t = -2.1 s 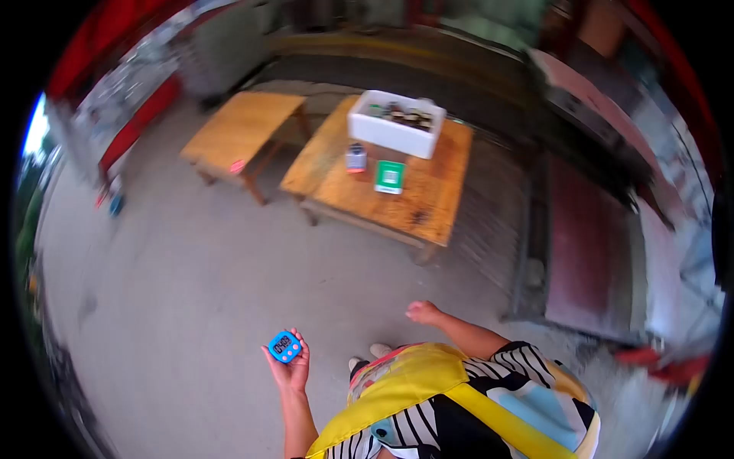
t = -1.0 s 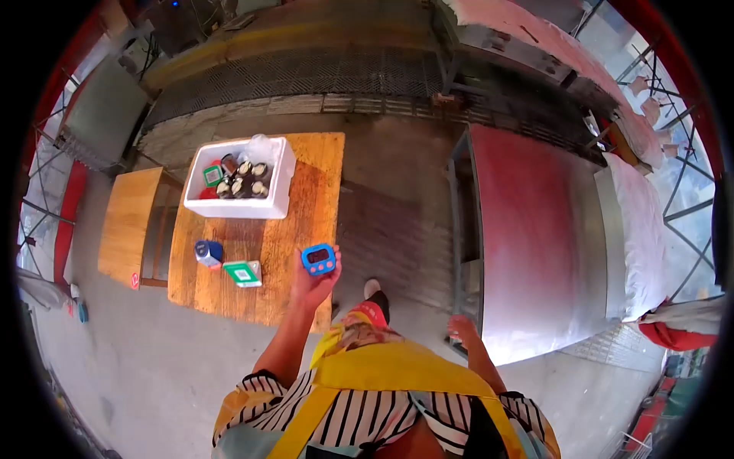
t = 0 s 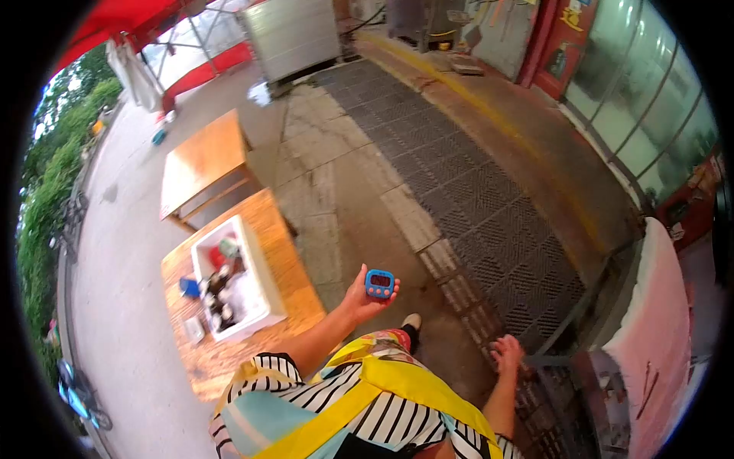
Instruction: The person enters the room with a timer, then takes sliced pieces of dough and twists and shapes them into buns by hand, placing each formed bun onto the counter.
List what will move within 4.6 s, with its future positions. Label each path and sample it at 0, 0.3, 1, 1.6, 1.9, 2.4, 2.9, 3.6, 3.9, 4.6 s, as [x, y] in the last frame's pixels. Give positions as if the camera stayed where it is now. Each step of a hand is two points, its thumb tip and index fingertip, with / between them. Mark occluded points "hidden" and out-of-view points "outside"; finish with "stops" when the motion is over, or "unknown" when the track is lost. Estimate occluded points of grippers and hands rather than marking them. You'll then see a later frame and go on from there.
blue digital timer: [380, 283] [530, 184] [548, 79] [589, 73] [594, 72] [610, 62] [621, 67] [622, 55] [629, 54] [617, 38]
clear plastic door curtain strip: [642, 98] [642, 98] [642, 98] [642, 98] [642, 98] [642, 98] [642, 98] [650, 58] [662, 70] [650, 73]
left hand: [362, 262]/[393, 271] [516, 164]/[540, 182] [539, 69]/[552, 78] [584, 67]/[592, 75] [590, 66]/[596, 75] [607, 58]/[613, 64] [619, 64]/[625, 70] [620, 52]/[624, 57] [627, 51]/[630, 55] [614, 34]/[618, 38]
right hand: [501, 341]/[501, 339] [529, 325]/[525, 328] [580, 134]/[579, 139] [606, 181]/[603, 188] [604, 102]/[603, 108] [613, 118]/[614, 123] [627, 115]/[625, 117] [625, 54]/[625, 55] [640, 65]/[643, 69] [651, 106]/[649, 108]

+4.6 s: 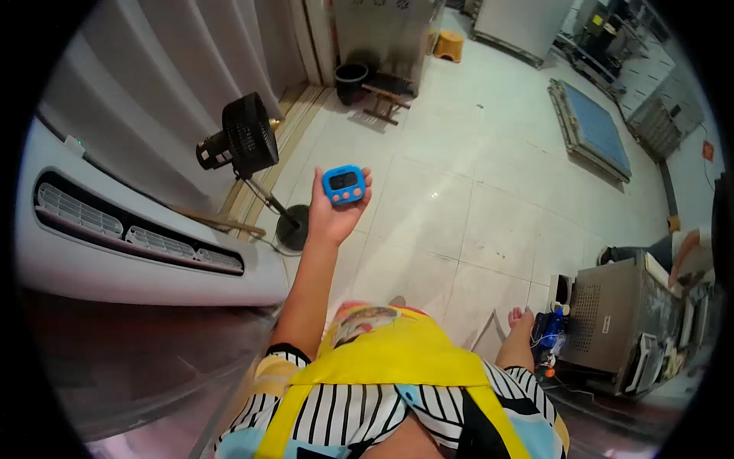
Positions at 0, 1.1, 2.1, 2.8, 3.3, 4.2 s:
blue digital timer: [343, 185] [498, 116] [592, 149] [619, 185] [631, 221] [652, 227]
left hand: [317, 168]/[355, 168] [499, 95]/[513, 113] [602, 142]/[600, 154] [630, 184]/[625, 189] [642, 220]/[636, 225] [663, 225]/[660, 233]
right hand: [526, 305]/[520, 307] [476, 241]/[476, 246] [532, 248]/[530, 249] [563, 213]/[559, 218] [577, 253]/[573, 255] [594, 252]/[590, 257]

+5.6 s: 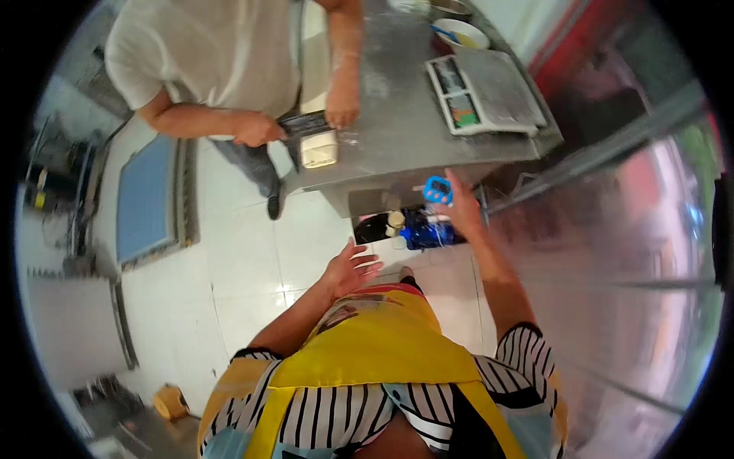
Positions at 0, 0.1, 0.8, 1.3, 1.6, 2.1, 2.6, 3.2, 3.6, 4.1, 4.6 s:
blue digital timer: [437, 190] [429, 157] [416, 139] stops
sliced dough piece: [320, 157] [320, 157] [320, 157] [329, 159] [405, 113] [498, 94] [500, 97] [499, 104] [439, 81] [309, 137] [314, 171]
left hand: [349, 241]/[367, 251] [311, 265]/[323, 270] [327, 333]/[326, 335] [285, 333]/[287, 336] [272, 284]/[274, 286] [325, 261]/[323, 262] [353, 229]/[352, 228] [382, 198]/[384, 182] [360, 153]/[371, 149] [298, 118]/[319, 128] [306, 136]/[328, 165]
right hand: [438, 206]/[448, 171] [432, 171]/[436, 138] [337, 151]/[346, 158] [334, 156]/[343, 156] [415, 110]/[418, 105] [499, 103]/[503, 96] [452, 193]/[452, 194] [506, 102]/[518, 107] [447, 80]/[449, 75] [332, 145]/[338, 132] [327, 155]/[318, 139]

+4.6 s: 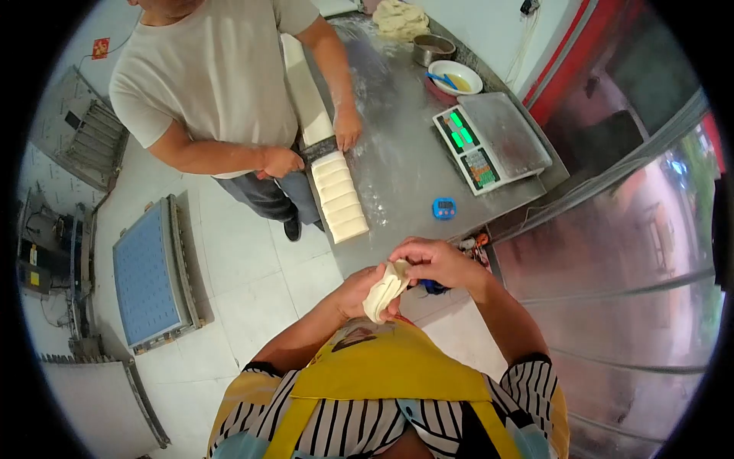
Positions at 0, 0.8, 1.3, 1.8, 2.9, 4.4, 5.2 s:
sliced dough piece: [387, 289] [367, 241] [376, 187] [373, 208] [372, 223] [381, 217] [374, 212]
small dough scrap: hidden [419, 221] [407, 143] stops
left hand: [374, 258]/[404, 284] [362, 229]/[385, 239] [377, 171]/[384, 169] [369, 190]/[373, 191] [352, 216]/[359, 211] [369, 212]/[372, 204] [361, 203]/[366, 202]
right hand: [409, 280]/[393, 262] [417, 211]/[417, 214] [382, 197]/[384, 189] [378, 211]/[378, 204] [373, 222]/[377, 212] [388, 224]/[387, 210] [376, 206]/[373, 210]

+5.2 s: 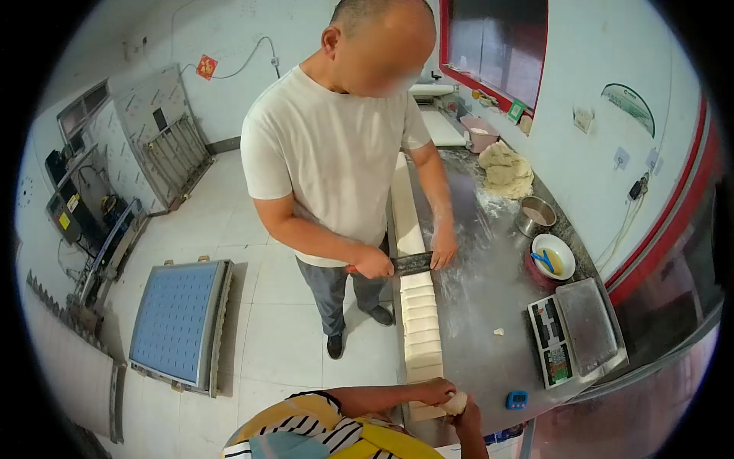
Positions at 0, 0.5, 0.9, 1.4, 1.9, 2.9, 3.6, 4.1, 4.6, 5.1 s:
sliced dough piece: [455, 403] [468, 405] [466, 403] [464, 404] [463, 405] [463, 409] [514, 370] stops
sliced dough piece: [427, 412] [427, 412] [427, 412] [427, 412] [427, 412] [427, 412] [427, 412] [427, 412] [423, 416] [477, 378]
left hand: [449, 399]/[453, 397] [465, 400]/[467, 398] [465, 396]/[471, 390] [463, 399]/[467, 393] [462, 399]/[467, 394] [464, 396]/[464, 392] [508, 368]/[526, 360] [504, 359]/[520, 341] [445, 385]/[449, 380] [477, 347]/[480, 365]
right hand: [460, 399]/[454, 399] [472, 408]/[466, 409] [471, 409]/[473, 410] [469, 410]/[475, 409] [469, 408]/[477, 408] [465, 411]/[474, 409] [486, 424]/[493, 419] [463, 424]/[473, 419] [429, 419]/[442, 414] [486, 383]/[490, 378]

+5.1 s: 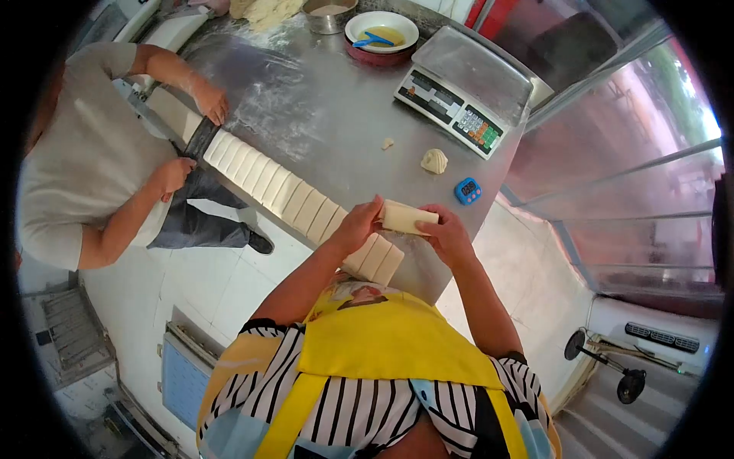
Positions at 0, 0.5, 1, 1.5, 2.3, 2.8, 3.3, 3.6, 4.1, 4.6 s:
sliced dough piece: [407, 218] [391, 196] [376, 264] [370, 253] [340, 193] [357, 212] [361, 212] [384, 210] [395, 214] [396, 204]
left hand: [375, 195]/[396, 206] [386, 178]/[398, 180] [360, 231]/[400, 257] [374, 229]/[389, 255] [330, 181]/[337, 176] [345, 199]/[352, 206] [355, 207]/[358, 205] [378, 223]/[379, 219] [388, 207]/[381, 197] [393, 200]/[393, 194]
right hand: [421, 221]/[420, 210] [403, 208]/[403, 199] [392, 246]/[376, 233] [391, 244]/[381, 236] [357, 196]/[349, 191] [365, 217]/[362, 202] [373, 233]/[368, 217] [384, 206]/[382, 199] [396, 196]/[394, 204] [408, 197]/[401, 203]

